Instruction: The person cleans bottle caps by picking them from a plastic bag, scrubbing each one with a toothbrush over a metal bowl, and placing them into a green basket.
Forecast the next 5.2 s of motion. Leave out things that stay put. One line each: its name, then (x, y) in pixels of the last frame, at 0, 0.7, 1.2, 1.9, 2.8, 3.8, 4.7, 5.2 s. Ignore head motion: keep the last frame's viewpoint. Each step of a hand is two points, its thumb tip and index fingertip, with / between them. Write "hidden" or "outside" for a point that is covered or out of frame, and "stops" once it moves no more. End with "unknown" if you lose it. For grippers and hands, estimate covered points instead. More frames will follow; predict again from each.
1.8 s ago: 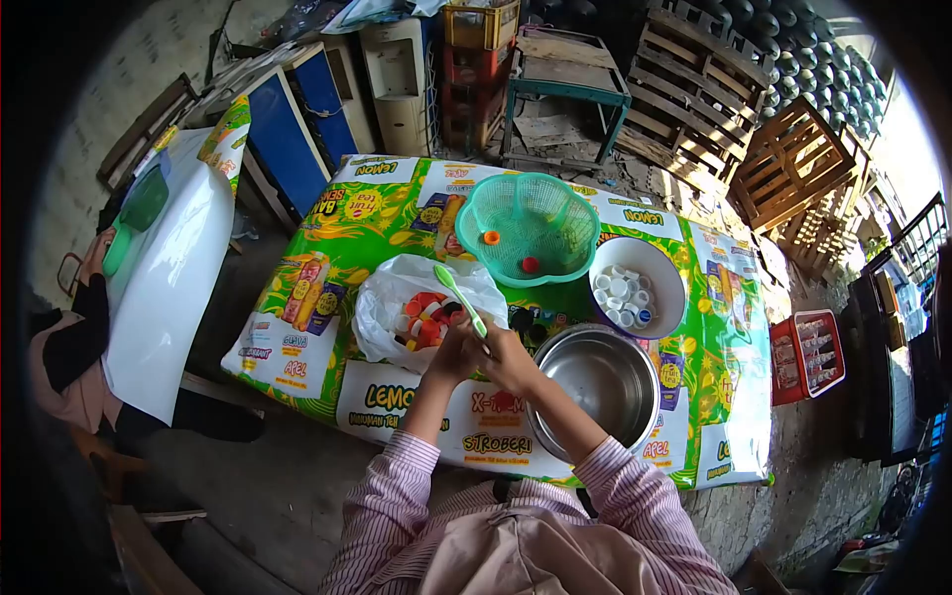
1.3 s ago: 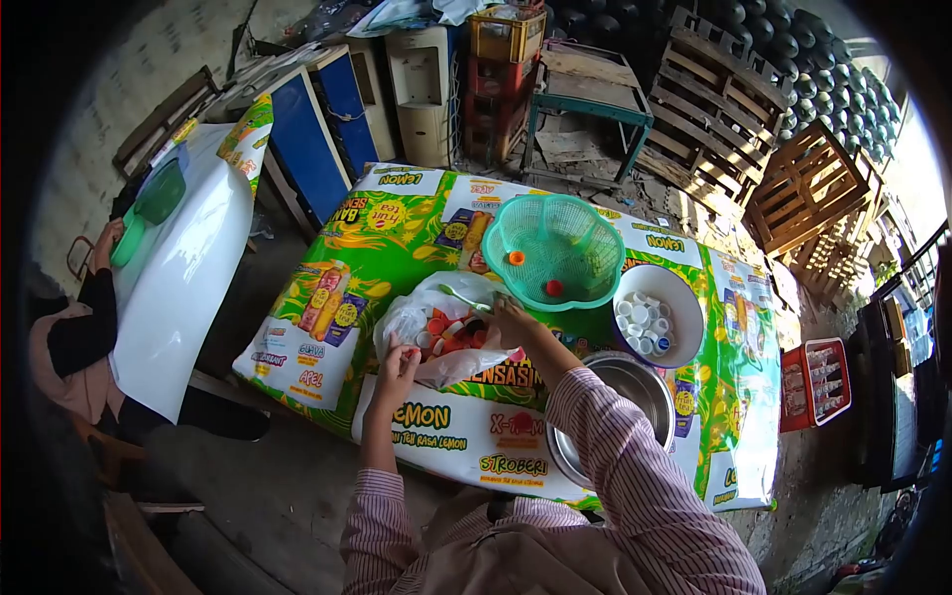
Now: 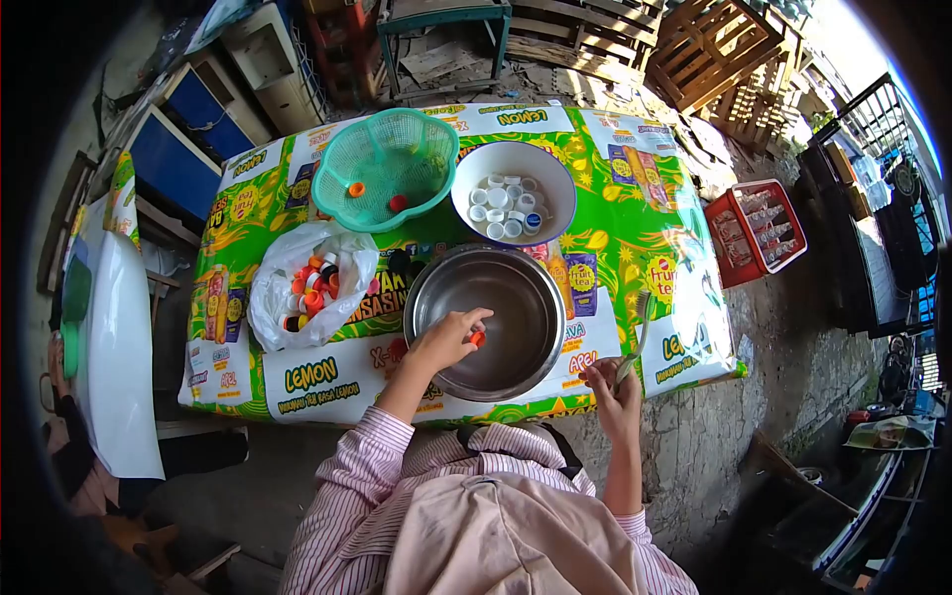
green toothbrush: (631, 350) (550, 334) (514, 339) (505, 343) (509, 337) (503, 337) (529, 321) (516, 313)
orange bottle cap: (476, 338) (490, 317) (488, 318) (486, 310) (482, 321) (476, 322) (364, 189) (376, 180)
left hand: (475, 346)/(492, 311) (478, 312)/(487, 316) (476, 316)/(489, 313) (469, 310)/(490, 306) (483, 334)/(446, 266) (480, 335)/(427, 266) (370, 194)/(351, 163) (386, 335)/(380, 311)
right hand: (591, 369)/(593, 367) (561, 376)/(562, 361) (536, 377)/(539, 349) (523, 386)/(523, 350) (535, 377)/(524, 340) (530, 380)/(517, 345) (545, 362)/(542, 326) (539, 356)/(533, 320)

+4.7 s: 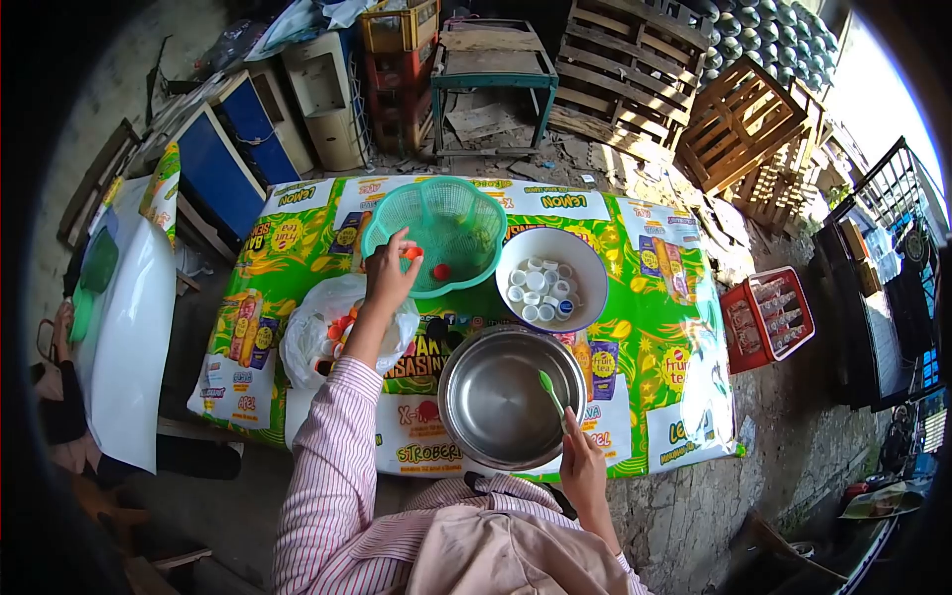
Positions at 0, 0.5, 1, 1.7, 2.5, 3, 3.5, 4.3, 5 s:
green toothbrush: (556, 403) (545, 395) (572, 401) (601, 417) (552, 411) (541, 412) (531, 414) stops
red bottle cap: (427, 411) (425, 401) (424, 389) (501, 414) (516, 396) (516, 399) (515, 396) stops
left hand: (421, 262)/(407, 228) (420, 397)/(418, 375) (432, 398)/(424, 378) (500, 425)/(512, 391) (506, 397)/(512, 398) (506, 399)/(513, 400) (504, 399)/(508, 402) (513, 413)/(502, 381) (514, 417)/(501, 372)
right hand: (565, 441)/(568, 409) (560, 435)/(560, 403) (583, 440)/(587, 411) (608, 453)/(615, 425) (564, 451)/(568, 418) (561, 452)/(562, 420) (558, 454)/(557, 423) (559, 459)/(553, 427) (551, 458)/(549, 426)

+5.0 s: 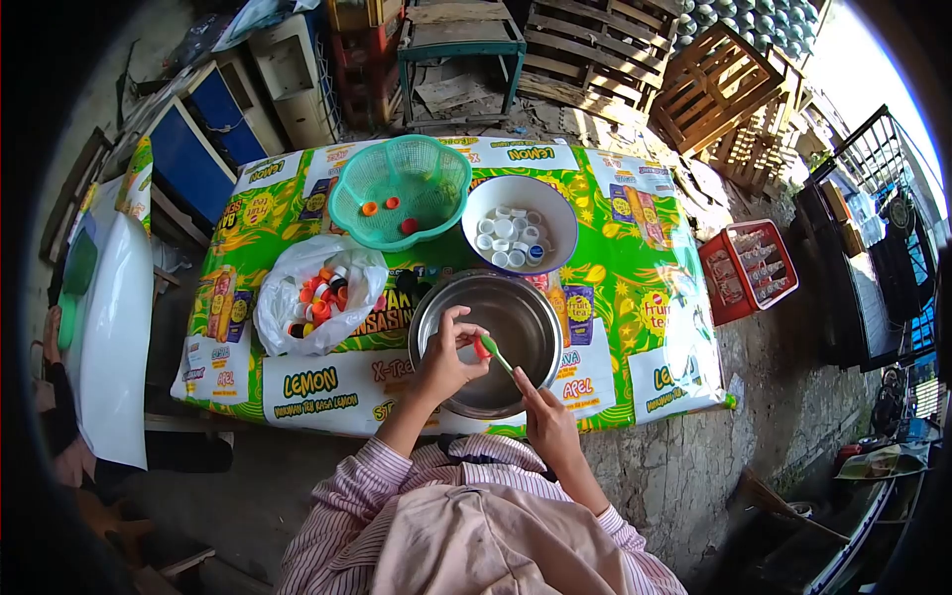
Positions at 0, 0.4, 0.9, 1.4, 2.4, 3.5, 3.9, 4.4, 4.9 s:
green toothbrush: (503, 361) (517, 355) (522, 353) (525, 338) (523, 349) (558, 359) (531, 359) (513, 366) (521, 356)
red bottle cap: (482, 347) (483, 346) (415, 276) (408, 224) stops
orange bottle cap: hidden hidden hidden hidden (311, 294) (478, 355) (485, 348) (498, 350) (495, 347)
left hand: (486, 361)/(469, 313) (485, 360)/(465, 308) (422, 280)/(408, 253) (362, 226)/(343, 208) (323, 301)/(303, 280) (474, 367)/(482, 310) (487, 360)/(478, 297) (501, 362)/(461, 303) (500, 359)/(459, 302)
right hand: (529, 403)/(523, 367) (535, 398)/(531, 364) (540, 391)/(536, 356) (542, 376)/(539, 343) (543, 389)/(538, 356) (573, 397)/(574, 368) (554, 396)/(549, 365) (545, 403)/(533, 373) (546, 396)/(536, 365)

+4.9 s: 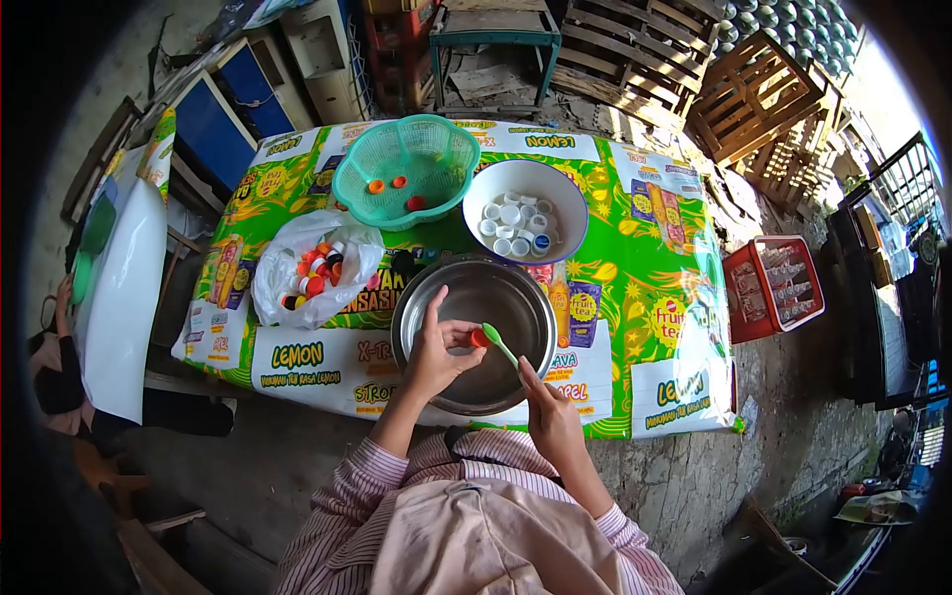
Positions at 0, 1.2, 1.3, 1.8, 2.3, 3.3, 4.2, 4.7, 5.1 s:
green toothbrush: (506, 351) (520, 339) (520, 338) (506, 333) (499, 340) (505, 352) (513, 347) (541, 338) (536, 344)
orange bottle cap: (479, 338) (470, 336) (465, 334) (474, 330) (471, 334) (387, 163) (376, 171) stops
red bottle cap: hidden hidden hidden hidden hidden hidden (307, 276) (467, 336) (476, 337)
left hand: (483, 351)/(445, 286) (475, 350)/(444, 286) (473, 346)/(450, 287) (476, 344)/(468, 283) (476, 344)/(459, 270) (395, 171)/(365, 148) (316, 280)/(309, 266) (468, 348)/(471, 317) (474, 348)/(484, 319)
right hand: (529, 398)/(520, 362) (542, 385)/(536, 350) (543, 384)/(537, 348) (526, 384)/(518, 345) (530, 385)/(518, 346) (536, 393)/(524, 358) (539, 386)/(530, 353) (560, 383)/(557, 350) (556, 391)/(554, 356)

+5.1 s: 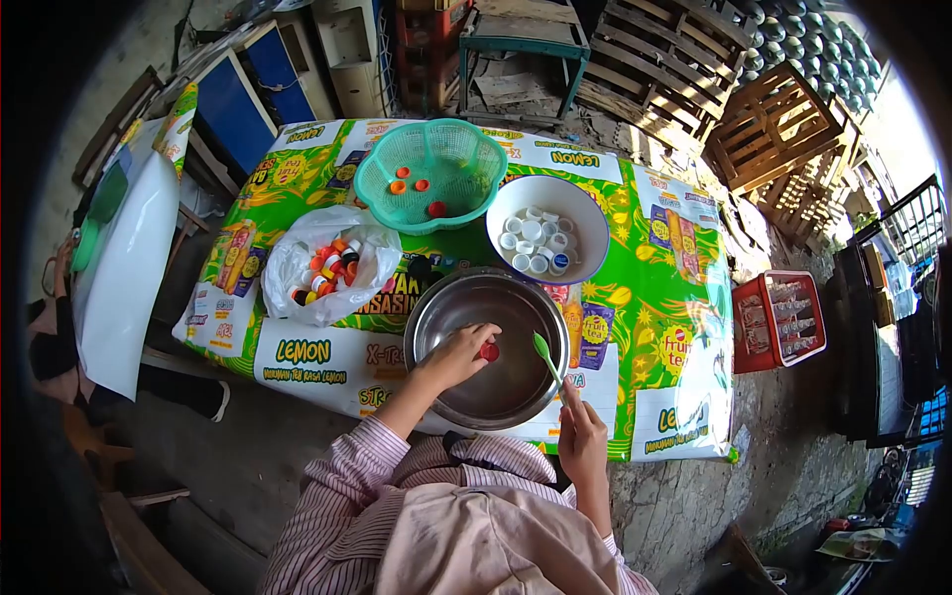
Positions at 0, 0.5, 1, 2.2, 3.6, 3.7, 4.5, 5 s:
green toothbrush: (550, 364) (540, 356) (532, 359) (521, 359) (510, 365) (511, 363) (509, 365) (524, 360)
left hand: (485, 361)/(498, 334) (497, 341)/(498, 347) (477, 336)/(489, 337) (474, 339)/(475, 343) (486, 361)/(457, 294) stops
right hand: (566, 412)/(567, 379) (553, 406)/(554, 369) (546, 411)/(547, 373) (534, 408)/(537, 371) (527, 410)/(524, 374) (533, 411)/(528, 375) (534, 412)/(528, 377) (540, 405)/(541, 370)

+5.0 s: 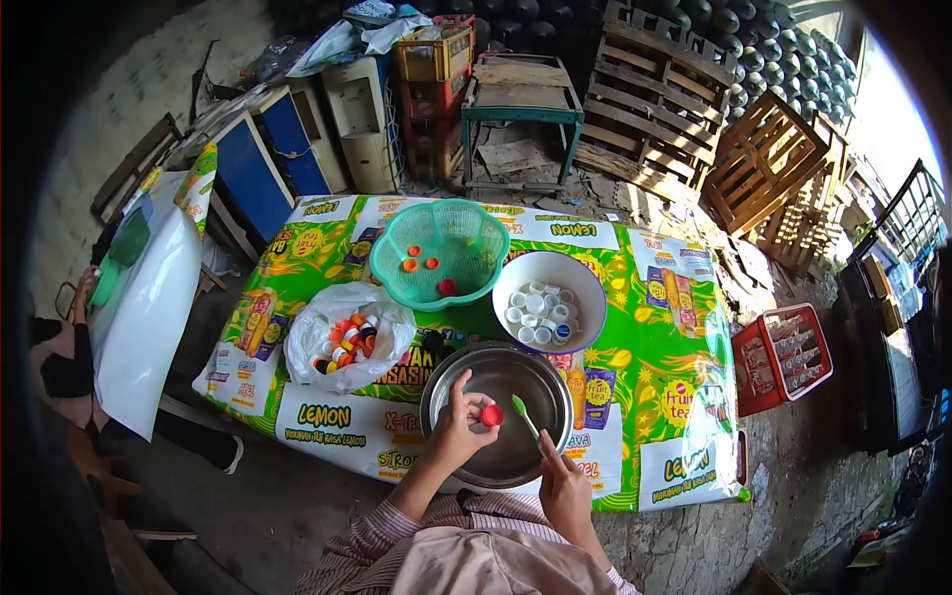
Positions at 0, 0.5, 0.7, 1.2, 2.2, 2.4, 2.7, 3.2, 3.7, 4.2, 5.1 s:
green toothbrush: (530, 424) (541, 449) (536, 459) (510, 436) (538, 428) (537, 428) (535, 428) (539, 433) (533, 432) (563, 424) (557, 428)
red bottle cap: (491, 415) (487, 422) (488, 438) (464, 276) (465, 290) stops
red bottle cap: hidden hidden hidden hidden hidden hidden hidden hidden hidden (442, 398) (504, 419)
left hand: (497, 427)/(470, 371) (489, 437)/(495, 413) (490, 449)/(496, 426) (470, 287)/(455, 256) (364, 385)/(344, 361) (348, 368)/(338, 351) (347, 376)/(345, 357) (350, 363)/(343, 357) (358, 378)/(352, 359) (450, 411)/(444, 388) (501, 428)/(524, 387)
right hand: (545, 463)/(545, 432) (556, 490)/(555, 461) (555, 494)/(547, 464) (539, 478)/(525, 445) (558, 469)/(554, 441) (557, 467)/(551, 441) (557, 464)/(551, 436) (558, 470)/(553, 441) (554, 471)/(547, 441) (574, 465)/(577, 435) (571, 469)/(573, 441)

